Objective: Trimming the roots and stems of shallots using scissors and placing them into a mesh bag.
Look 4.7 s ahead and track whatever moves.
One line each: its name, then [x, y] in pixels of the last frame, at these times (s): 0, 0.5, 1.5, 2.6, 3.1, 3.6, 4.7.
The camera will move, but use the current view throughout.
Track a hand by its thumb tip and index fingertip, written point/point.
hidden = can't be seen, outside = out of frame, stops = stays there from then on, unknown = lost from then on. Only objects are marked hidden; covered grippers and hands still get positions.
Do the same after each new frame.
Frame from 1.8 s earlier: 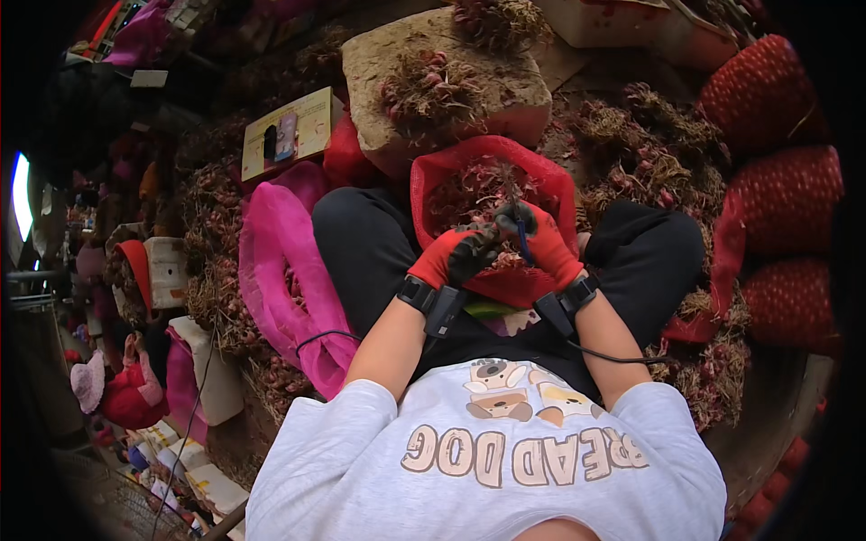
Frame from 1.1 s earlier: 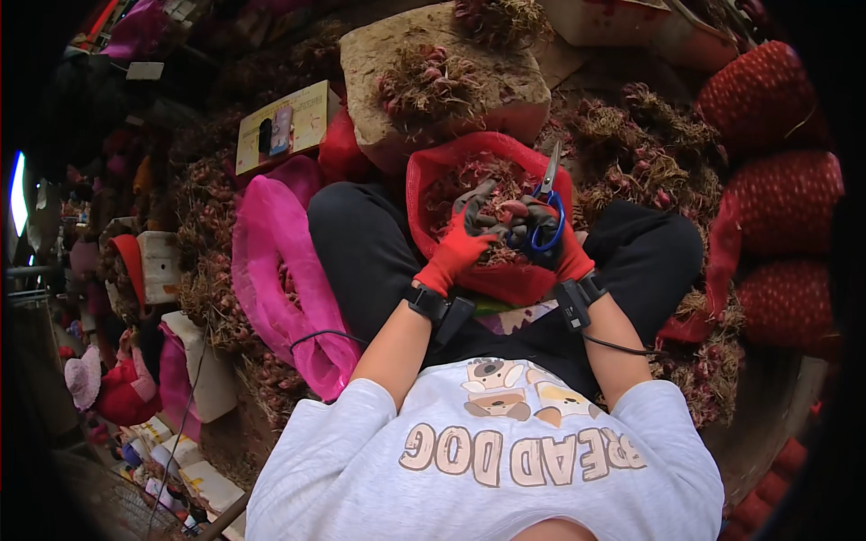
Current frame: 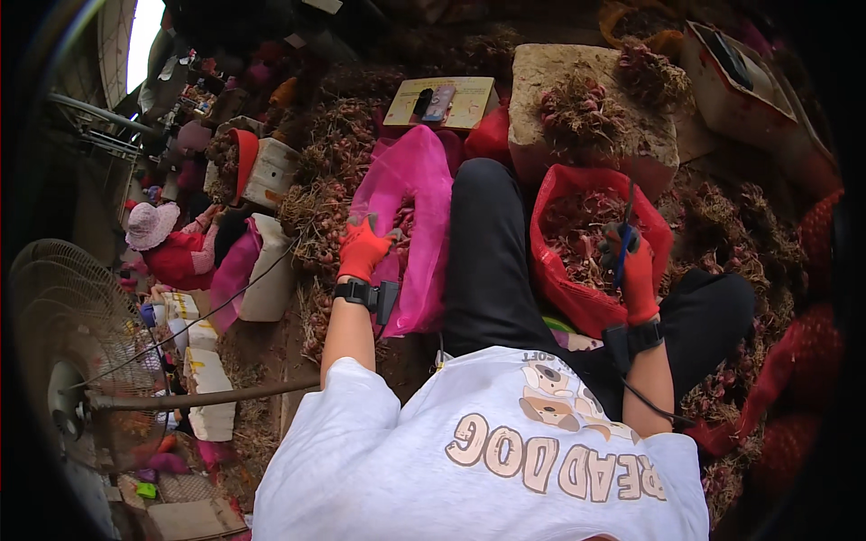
blue-handled scissors: [626, 227] [619, 232] [721, 234] [642, 162] [628, 152] [624, 147] [620, 143]
pink mesh bag: [403, 230] [388, 265] [397, 206] stops
bunch of shallots with dry stems: [582, 114] [582, 114] [582, 114] [591, 121] [583, 128] [619, 117] [616, 114]
left hand: [392, 237]/[369, 226] [311, 354]/[301, 334] [526, 139]/[548, 96] [585, 132]/[581, 112] [566, 90]/[569, 96] [581, 92]/[584, 94] [573, 101]/[580, 107]
right hand: [611, 233]/[608, 228] [607, 243]/[602, 236] [700, 236]/[699, 237] [633, 168]/[644, 186] [630, 160]/[620, 167] [623, 155]/[619, 165] [620, 151]/[610, 157]

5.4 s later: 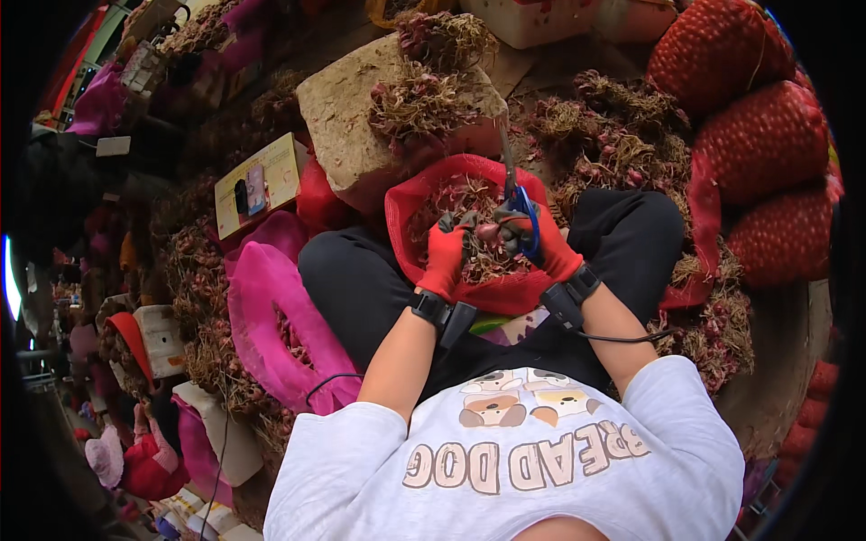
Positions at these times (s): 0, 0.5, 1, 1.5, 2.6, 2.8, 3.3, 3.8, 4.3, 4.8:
blue-handled scissors: [511, 189] [537, 187] [508, 215] [514, 197] [525, 256] [526, 250] [522, 253] [521, 251] [509, 258] [511, 254]
red shallot: [487, 231] [502, 211] [483, 233] [485, 230] [477, 234] [467, 233] [470, 230] [459, 222] stops
left hand: [472, 225]/[475, 218] [463, 226]/[464, 221] [470, 228]/[483, 226] [483, 244]/[488, 234] [475, 243]/[482, 231] [467, 241]/[455, 210] [473, 247]/[460, 206] [466, 242]/[446, 209] stops
right hand: [507, 217]/[499, 215] [516, 205]/[511, 198] [499, 238]/[496, 234] [508, 219]/[500, 213] [520, 272]/[538, 262] [522, 271]/[537, 260] [519, 273]/[536, 262] [516, 274]/[529, 265] [503, 277]/[518, 271] [509, 277]/[510, 276]

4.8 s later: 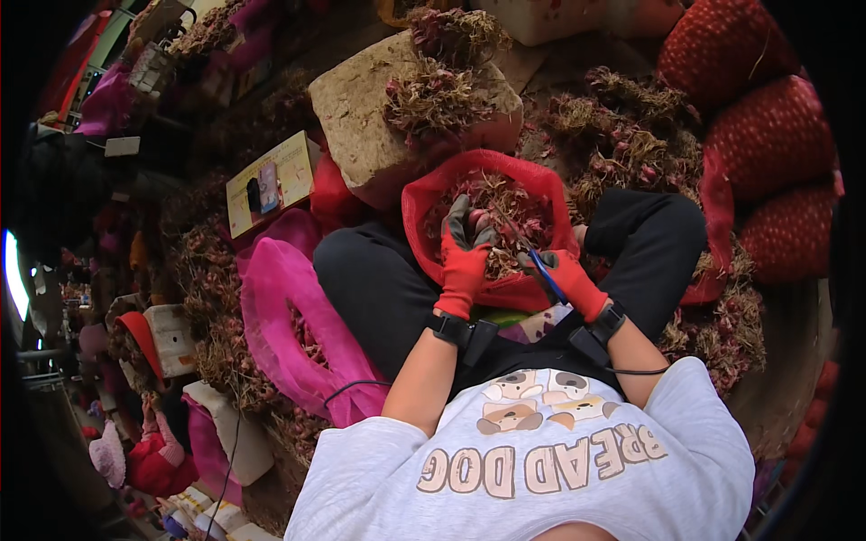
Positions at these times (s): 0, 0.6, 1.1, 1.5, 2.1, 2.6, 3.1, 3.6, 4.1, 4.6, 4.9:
blue-handled scissors: [529, 249] [514, 203] [509, 175] [500, 167] [532, 209] [532, 211] [494, 183] [513, 177] [495, 188] [502, 201] [512, 243]
red shallot: [479, 218] [489, 226] [487, 196] [494, 198] [508, 226] [510, 234] [489, 216] [498, 213] [477, 221] [453, 222] [443, 226]
left hand: [488, 233]/[464, 199] [493, 245]/[480, 207] [471, 211]/[473, 203] [480, 205]/[463, 185] [505, 242]/[492, 219] [514, 245]/[493, 230] [497, 241]/[477, 232] [473, 226]/[477, 211] [469, 230]/[468, 216] [450, 223]/[446, 208] [446, 230]/[436, 205]
right hand: [528, 272]/[528, 271] [508, 217]/[499, 209] [496, 193]/[491, 185] [505, 193]/[502, 201] [529, 219]/[514, 225] [525, 236]/[512, 234] [497, 191]/[494, 197] [506, 196]/[496, 201] [482, 217]/[477, 208] [502, 222]/[505, 213] [516, 263]/[529, 254]

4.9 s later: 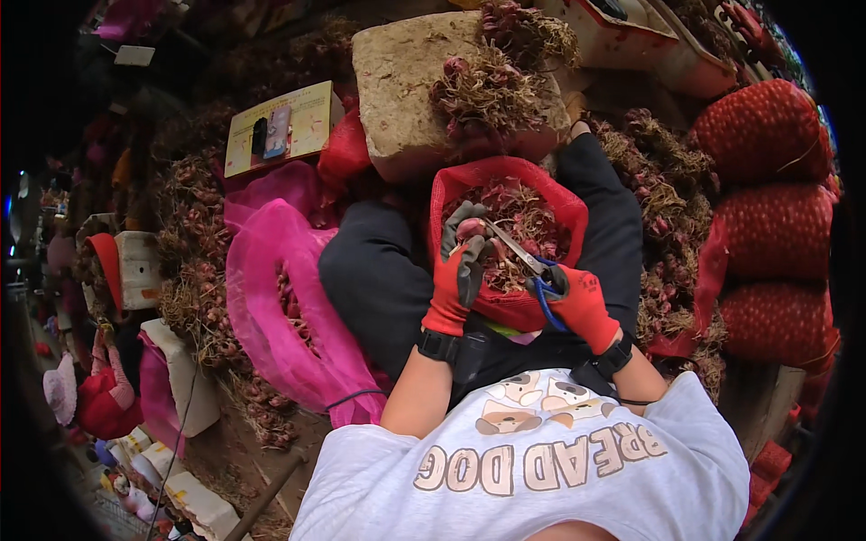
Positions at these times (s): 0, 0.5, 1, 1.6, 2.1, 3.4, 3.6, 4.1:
blue-handled scissors: [532, 264] [531, 269] [527, 277] [538, 250] [509, 213] [515, 252] [520, 264] [529, 263]
red shallot: [471, 230] [470, 233] [470, 236] [477, 239] [490, 247] [463, 230] stops
left hand: [474, 235]/[469, 206] [453, 231]/[465, 214] [451, 230]/[462, 214] [457, 232]/[472, 218] [477, 239]/[492, 226] [452, 227]/[472, 224] [447, 226]/[463, 223] [454, 234]/[460, 221]
right hand: [532, 286]/[544, 278] [534, 289]/[548, 282] [531, 294]/[545, 289] [533, 268]/[538, 256] [505, 236]/[506, 227] [519, 269]/[525, 259] [525, 280]/[535, 272] [541, 281]/[548, 271]

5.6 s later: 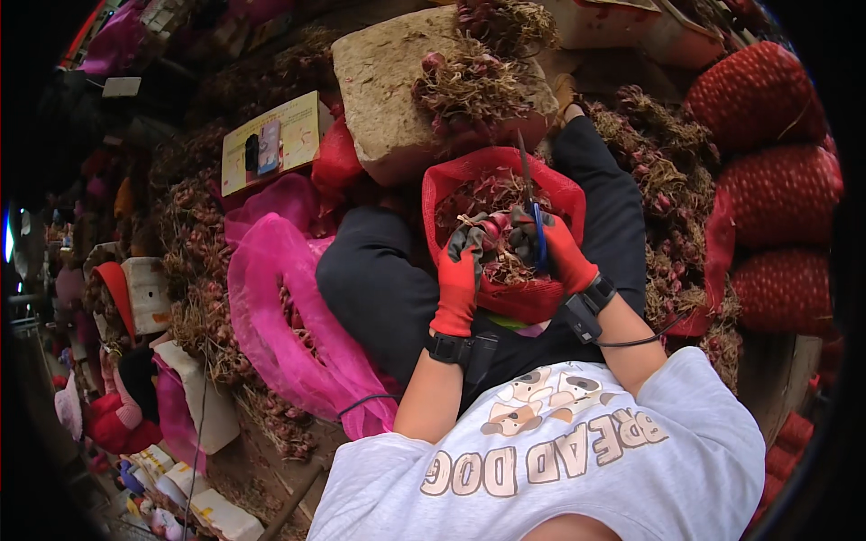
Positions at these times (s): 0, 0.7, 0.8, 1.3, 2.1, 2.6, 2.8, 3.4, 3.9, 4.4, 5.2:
blue-handled scissors: [532, 206] [533, 213] [526, 220] [541, 221] [537, 246] [508, 233] [534, 216] [535, 227] [543, 226] [558, 204] [543, 250]
red shallot: [497, 223] [502, 235] [500, 238] [492, 229] [484, 227] [495, 237] [500, 241] [509, 249] [506, 242] [502, 233] [487, 229]
left hand: [475, 242]/[479, 224] [486, 226]/[499, 227] [490, 236]/[505, 237] [495, 238]/[486, 211] [491, 237]/[475, 207] [506, 258]/[499, 223] [502, 253]/[499, 220] [510, 266]/[509, 223] [514, 246]/[515, 226] [497, 234]/[500, 216] [491, 239]/[480, 212]
right hand: [521, 223]/[513, 220] [515, 223]/[513, 217] [510, 229]/[508, 222] [529, 237]/[532, 232] [538, 264]/[545, 257] [508, 249]/[513, 235] [518, 232]/[517, 223] [523, 239]/[522, 228] [525, 232]/[525, 228] [541, 225]/[531, 223] [538, 271]/[542, 260]

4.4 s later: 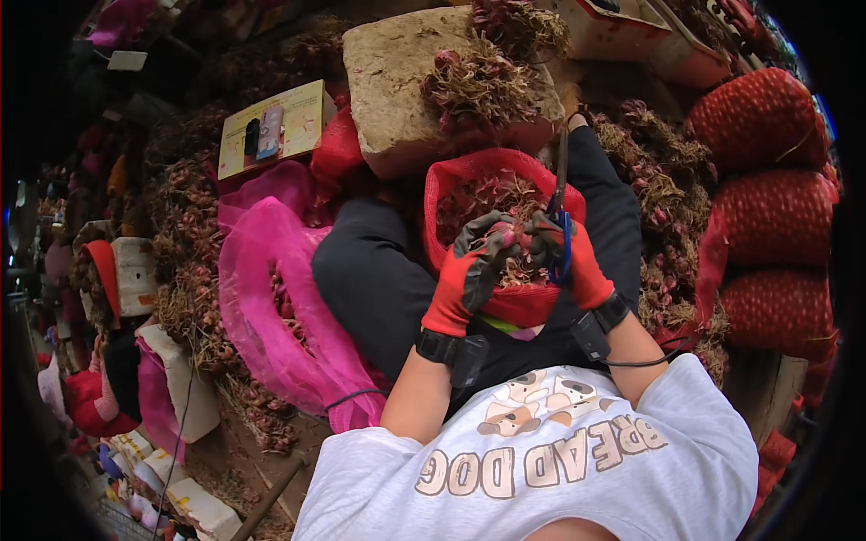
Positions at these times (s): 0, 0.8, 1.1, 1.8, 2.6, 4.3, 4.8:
blue-handled scissors: [560, 210] [541, 254] [556, 240] [520, 174] [581, 95] [505, 146] [496, 144]
pink mesh bag: [280, 298] [280, 298] [280, 298] [307, 318] [272, 290] stops
bunch of shallots with dry stems: [480, 87] [480, 87] [480, 87] [480, 87] [480, 87] [474, 98] [470, 101]
left hand: [499, 235]/[503, 217] [492, 239]/[482, 212] [495, 247]/[477, 211] [312, 394]/[294, 385] [455, 121]/[447, 112] [438, 141]/[437, 129] [427, 131]/[434, 130]
right hand: [543, 229]/[532, 227] [535, 275]/[539, 264] [548, 257]/[549, 249] [525, 197]/[529, 177] [574, 116]/[574, 107] [506, 156]/[495, 163] [500, 149]/[485, 159]

